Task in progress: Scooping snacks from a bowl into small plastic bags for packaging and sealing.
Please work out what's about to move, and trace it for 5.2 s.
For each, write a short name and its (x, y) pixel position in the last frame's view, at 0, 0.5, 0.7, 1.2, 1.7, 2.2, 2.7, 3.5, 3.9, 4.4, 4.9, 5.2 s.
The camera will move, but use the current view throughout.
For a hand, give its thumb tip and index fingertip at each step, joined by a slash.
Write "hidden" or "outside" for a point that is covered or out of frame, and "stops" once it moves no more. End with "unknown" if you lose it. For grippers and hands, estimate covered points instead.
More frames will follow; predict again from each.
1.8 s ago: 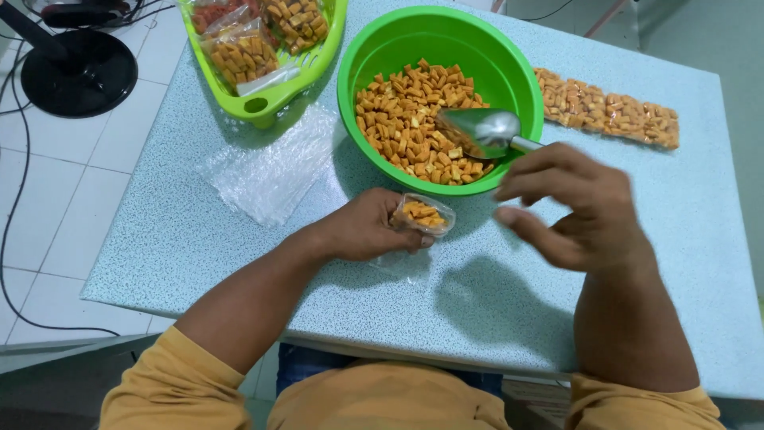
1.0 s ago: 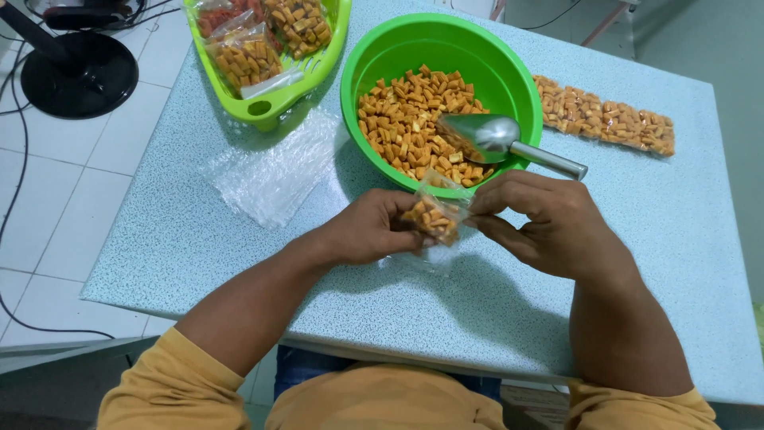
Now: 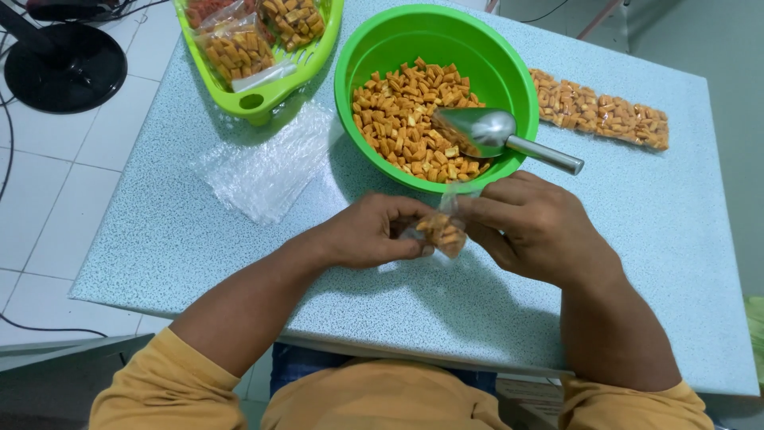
small clear plastic bag of snacks: (443, 227) (438, 221) (438, 220) (437, 222) (434, 222) (436, 223) (437, 224) (435, 221) (439, 228) (435, 218) (432, 214) (432, 222)
left hand: (427, 250)/(445, 227) (429, 252)/(440, 235) (429, 248)/(444, 230) (423, 248)/(447, 227) (427, 243)/(440, 223) (423, 254)/(446, 232) (430, 250)/(448, 232) (439, 248)/(437, 244) (439, 253)/(450, 239) (441, 243)/(433, 246) (437, 237)/(441, 229) (437, 259)/(434, 242)
right hand: (462, 221)/(449, 205) (461, 210)/(461, 201) (462, 211)/(456, 201) (461, 211)/(457, 199) (459, 214)/(452, 201) (461, 211)/(456, 197) (461, 213)/(455, 197) (487, 210)/(483, 195) (468, 212)/(464, 200) (458, 234)/(458, 205) (458, 223)/(457, 200) (462, 222)/(457, 206)

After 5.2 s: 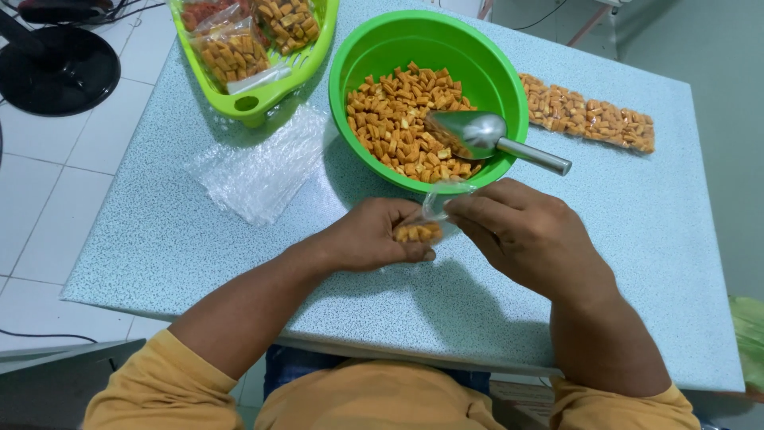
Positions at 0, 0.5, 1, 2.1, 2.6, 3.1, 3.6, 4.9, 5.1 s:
small clear plastic bag of snacks: (426, 222) (436, 231) (439, 243) (433, 223) (436, 227) (434, 231) (438, 222) (428, 225) (428, 226)
metal scoop: (473, 133) (473, 133) (473, 133) (473, 133) (473, 133) (473, 133) (473, 133) (439, 33) (438, 44)
left hand: (431, 259)/(429, 243) (430, 257)/(420, 254) (432, 269)/(440, 253) (435, 252)/(434, 228) (436, 249)/(439, 236) (443, 261)/(445, 243) (435, 245)/(437, 229) (423, 243)/(431, 225) (418, 246)/(428, 226)
right hand: (455, 223)/(450, 207) (473, 214)/(469, 187) (451, 222)/(445, 213) (467, 236)/(453, 223) (457, 254)/(451, 226) (454, 243)/(445, 226) (515, 195)/(516, 164) outside/(462, 0) outside/(462, 9)

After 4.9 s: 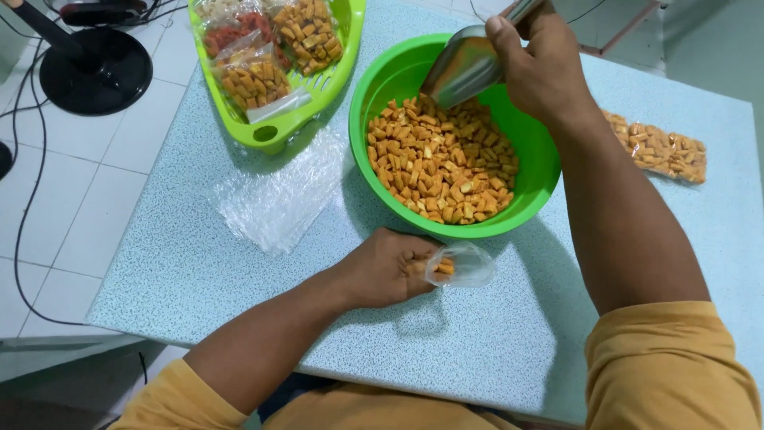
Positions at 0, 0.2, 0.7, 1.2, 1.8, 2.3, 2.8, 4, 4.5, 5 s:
small clear plastic bag of snacks: (446, 266) (447, 265) (447, 261) (448, 259) (449, 260) (450, 254) stops
metal scoop: (467, 64) (466, 75) (476, 89) (472, 119) (479, 129) (512, 130) (523, 169) (450, 139) (525, 135) (480, 129)
left hand: (441, 286)/(450, 266) (436, 287)/(447, 264) (441, 286)/(450, 263) (441, 283)/(449, 261) (441, 284)/(445, 268) (442, 283)/(428, 289) (441, 286)/(443, 275) (443, 286)/(446, 270) (443, 287)/(448, 262) (443, 288)/(442, 270)
right hand: (492, 20)/(494, 27) (489, 21)/(494, 35) (501, 40)/(504, 50) (490, 66)/(490, 83) (498, 72)/(498, 97) (539, 65)/(536, 91) (557, 88)/(546, 112) (468, 85)/(466, 107) (569, 60)/(550, 85) (516, 71)/(511, 89)

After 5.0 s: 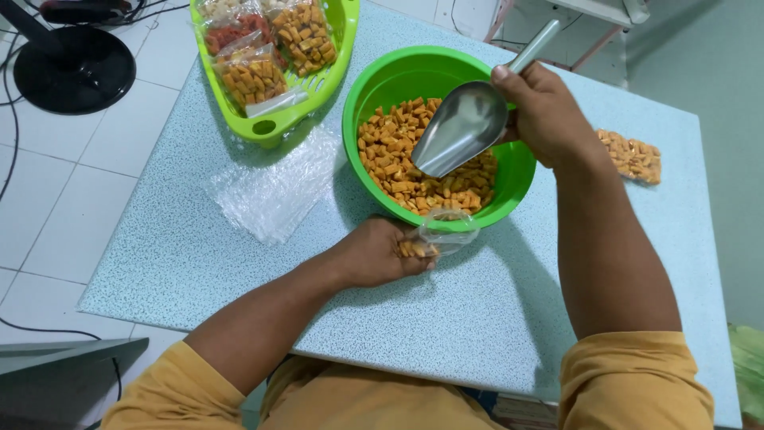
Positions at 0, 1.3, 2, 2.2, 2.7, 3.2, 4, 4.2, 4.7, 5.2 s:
metal scoop: (464, 124) (472, 136) (457, 116) (429, 119) (430, 128) (433, 139) (439, 155) (467, 143) (506, 149) (443, 121)
right hand: (496, 71)/(492, 88) (494, 80)/(489, 103) (493, 68)/(491, 83) (457, 73)/(456, 83) (455, 81)/(449, 97) (453, 90)/(448, 110) (456, 105)/(453, 120) (489, 88)/(480, 109) (546, 83)/(533, 97) (468, 73)/(466, 85)

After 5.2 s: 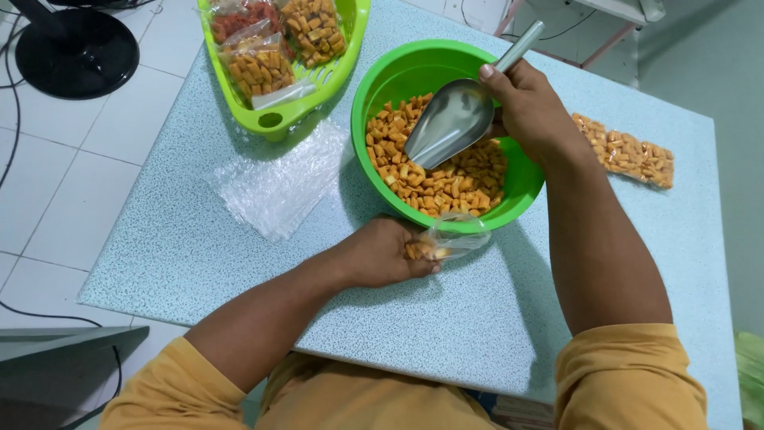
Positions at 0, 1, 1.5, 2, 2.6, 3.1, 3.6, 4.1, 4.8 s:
metal scoop: (455, 118) (459, 140) (486, 133) (523, 155) (461, 123) (457, 122) (467, 135) (457, 137) (449, 143)
left hand: (435, 273)/(426, 263) (435, 274)/(426, 266) (438, 275)/(429, 262) (436, 271)/(440, 255) (434, 274)/(436, 255) stops
right hand: (483, 69)/(481, 81) (477, 88)/(477, 103) (505, 79)/(503, 96) (558, 81)/(550, 106) (490, 69)/(489, 80) (481, 71)/(483, 78) (489, 87)/(485, 94) (477, 83)/(479, 94) (471, 94)/(468, 112)

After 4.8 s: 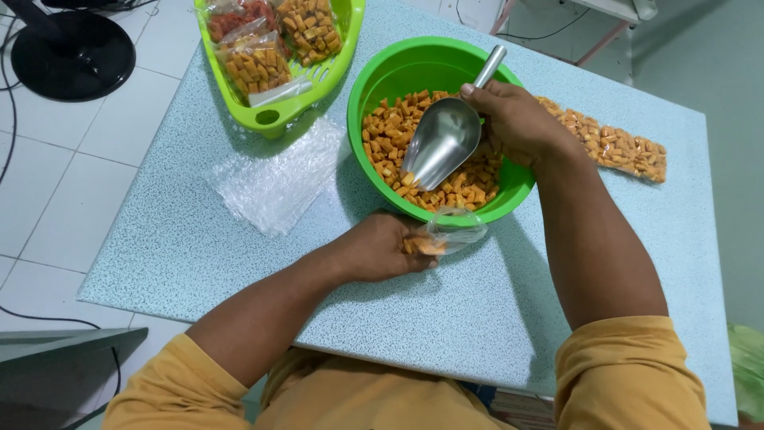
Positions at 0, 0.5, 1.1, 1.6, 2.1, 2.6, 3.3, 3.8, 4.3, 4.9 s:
metal scoop: (444, 139) (494, 125) (478, 124) (445, 147) (447, 155) (490, 132) (524, 133) (518, 155) (482, 115) (464, 148)
right hand: (465, 90)/(462, 108) (517, 67)/(509, 83) (514, 67)/(508, 81) (462, 96)/(463, 106) (469, 104)/(462, 112) (512, 75)/(505, 95) (555, 70)/(543, 96) (560, 93)/(543, 96) (516, 68)/(520, 83) (485, 95)/(483, 107)

